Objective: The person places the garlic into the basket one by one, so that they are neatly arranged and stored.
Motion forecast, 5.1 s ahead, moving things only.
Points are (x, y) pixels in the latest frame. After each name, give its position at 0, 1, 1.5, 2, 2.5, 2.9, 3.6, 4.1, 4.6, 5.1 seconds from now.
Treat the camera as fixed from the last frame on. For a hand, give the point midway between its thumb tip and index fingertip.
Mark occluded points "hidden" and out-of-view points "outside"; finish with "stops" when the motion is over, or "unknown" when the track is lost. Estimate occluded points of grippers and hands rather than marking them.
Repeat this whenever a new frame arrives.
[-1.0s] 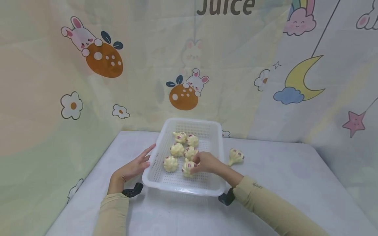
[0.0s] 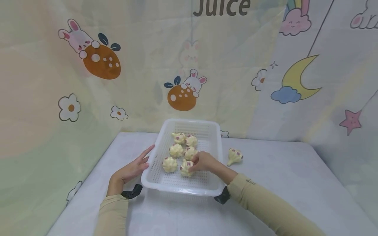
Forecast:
right hand: (192, 170) (192, 168) (192, 166) (192, 164) (193, 158) (212, 151) (237, 160) (239, 170) (239, 183) (241, 182)

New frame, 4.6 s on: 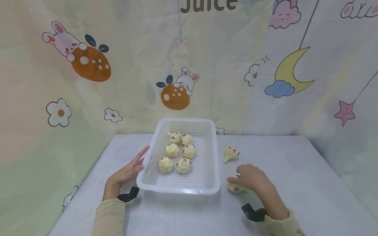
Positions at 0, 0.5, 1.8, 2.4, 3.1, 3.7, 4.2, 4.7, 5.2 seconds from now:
white garlic bulb with purple spots: (235, 184) (236, 182) (235, 173) (233, 173) (234, 172) (235, 167) (233, 161) (229, 158) (208, 160)
right hand: (235, 180) (237, 179) (240, 173) (234, 172) (236, 172) (238, 167) (239, 161) (235, 159) (212, 160)

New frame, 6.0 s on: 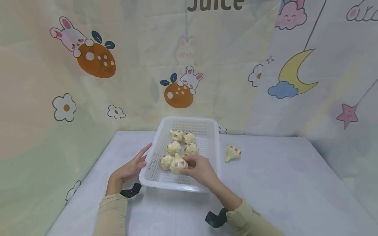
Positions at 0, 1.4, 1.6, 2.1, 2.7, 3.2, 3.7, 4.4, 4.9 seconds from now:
white garlic bulb with purple spots: (179, 165) (170, 174) (168, 173) (166, 176) stops
right hand: (182, 167) (174, 174) (169, 175) (167, 177) (166, 177) (166, 177) (169, 170) (246, 136) (236, 144)

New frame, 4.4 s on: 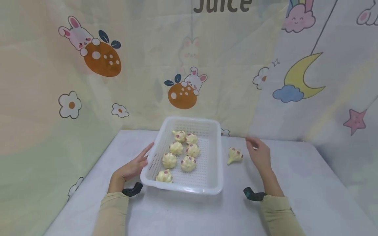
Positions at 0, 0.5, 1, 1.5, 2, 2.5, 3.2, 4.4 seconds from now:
white garlic bulb with purple spots: (235, 155) (235, 155) (235, 155) (235, 162) (234, 164) (237, 165) (240, 166) (241, 164)
right hand: (249, 140) (239, 147) (239, 151) (238, 153) (237, 160) (239, 162) (243, 165) (245, 165)

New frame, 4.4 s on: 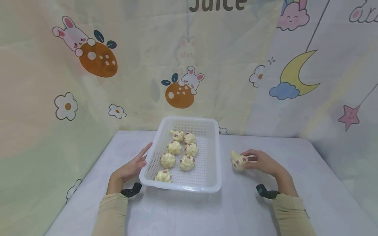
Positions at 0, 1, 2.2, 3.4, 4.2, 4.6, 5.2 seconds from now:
white garlic bulb with purple spots: (239, 162) (233, 147) (200, 160) (188, 175) (186, 178) stops
right hand: (243, 162) (237, 147) (203, 163) (193, 180) (190, 182) stops

